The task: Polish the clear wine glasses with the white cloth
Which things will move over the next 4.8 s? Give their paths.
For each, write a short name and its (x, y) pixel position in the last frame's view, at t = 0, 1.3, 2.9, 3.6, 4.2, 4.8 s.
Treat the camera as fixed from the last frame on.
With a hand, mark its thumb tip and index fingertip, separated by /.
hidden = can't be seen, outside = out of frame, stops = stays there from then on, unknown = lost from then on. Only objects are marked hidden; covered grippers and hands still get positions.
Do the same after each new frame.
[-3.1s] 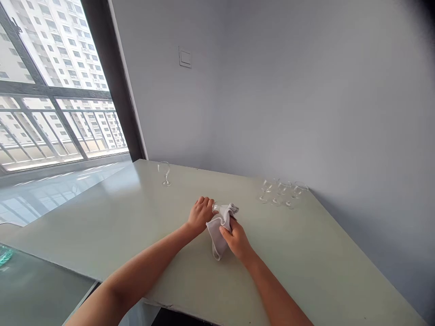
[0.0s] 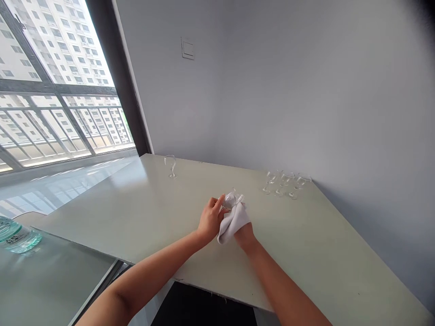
white cloth: hidden (217, 203) (251, 215) (256, 215) (239, 199) (239, 215)
clear wine glass: (229, 202) (205, 202) (166, 173) stops
clear wine glass: (269, 182) (269, 182) (269, 182) (265, 181) (222, 193) (233, 208)

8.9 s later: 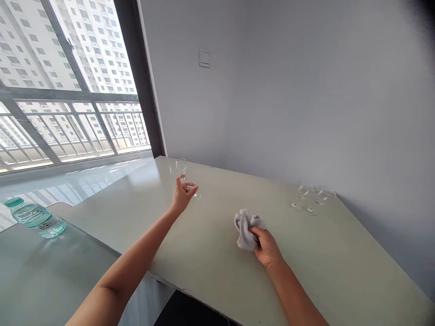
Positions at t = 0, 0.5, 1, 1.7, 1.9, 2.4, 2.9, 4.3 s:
white cloth: (247, 229) (250, 227) (265, 224) (287, 221) stops
clear wine glass: (188, 187) (170, 185) stops
left hand: (197, 187)/(186, 177) (177, 185)/(166, 176) (177, 187)/(165, 176) unknown
right hand: (249, 230)/(252, 230) (251, 227)/(255, 229) (265, 220)/(265, 219) (290, 216)/(288, 220) (291, 216)/(288, 219) (293, 216)/(290, 219) (292, 216)/(289, 218) (294, 216)/(293, 224)

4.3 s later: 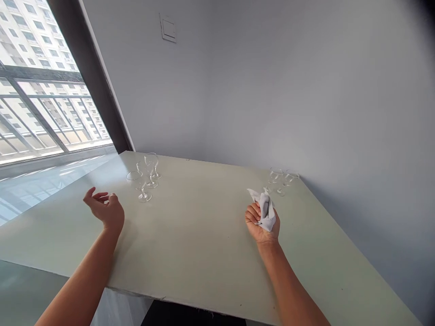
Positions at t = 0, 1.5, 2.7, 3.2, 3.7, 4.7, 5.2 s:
white cloth: (264, 208) (268, 209) (274, 203) (262, 206) (250, 210) (219, 227) (228, 220)
clear wine glass: (274, 178) (274, 178) hidden (248, 175) (212, 196) (215, 222) (221, 225)
right hand: (267, 204)/(266, 210) (274, 202)/(262, 194) (289, 205)/(282, 195) unknown

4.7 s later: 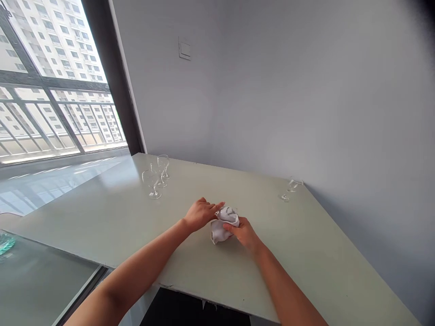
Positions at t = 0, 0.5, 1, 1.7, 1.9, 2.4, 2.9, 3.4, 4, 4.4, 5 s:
white cloth: (224, 224) (233, 218) (225, 227) (223, 216) (228, 209) (228, 220) (224, 231) (212, 238) (185, 270) (246, 247) (300, 234)
clear wine glass: (222, 214) (227, 216) (221, 217) (204, 222) (202, 206) (224, 230) (227, 211) (196, 213) (172, 214) (140, 198) (140, 195)
left hand: (217, 215)/(223, 205) (223, 216)/(225, 207) (213, 219)/(209, 223) (198, 224)/(201, 229) (198, 214)/(197, 216) (217, 231)/(219, 218) (217, 228)/(220, 210) (205, 216)/(197, 201) (184, 217)/(167, 204) (150, 196)/(136, 186) (151, 196)/(134, 188)
right hand: (225, 224)/(221, 225) (237, 210)/(231, 214) (228, 224)/(225, 225) (230, 228)/(218, 221) (231, 223)/(224, 207) (238, 208)/(228, 215) (220, 223)/(215, 215) (207, 241)/(204, 239) (193, 245)/(186, 254) (248, 235)/(244, 237) (302, 224)/(301, 226)

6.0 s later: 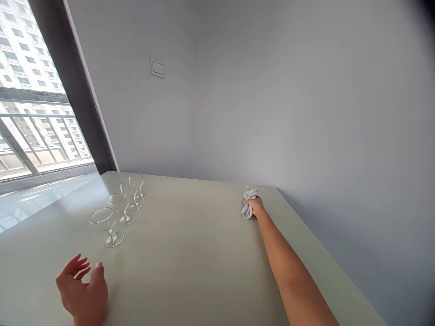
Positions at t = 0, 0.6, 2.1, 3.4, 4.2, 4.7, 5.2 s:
white cloth: (246, 214) (219, 225) (212, 248) (210, 232) (220, 264) (215, 252) (210, 239)
clear wine glass: (244, 202) (211, 212) (199, 234) (190, 233) (203, 245) (213, 231) (211, 219)
left hand: (105, 261)/(83, 255) (213, 222)/(205, 207) (208, 239)/(209, 228) (187, 231)/(189, 240) (198, 249)/(204, 241) (206, 240)/(205, 221) unknown

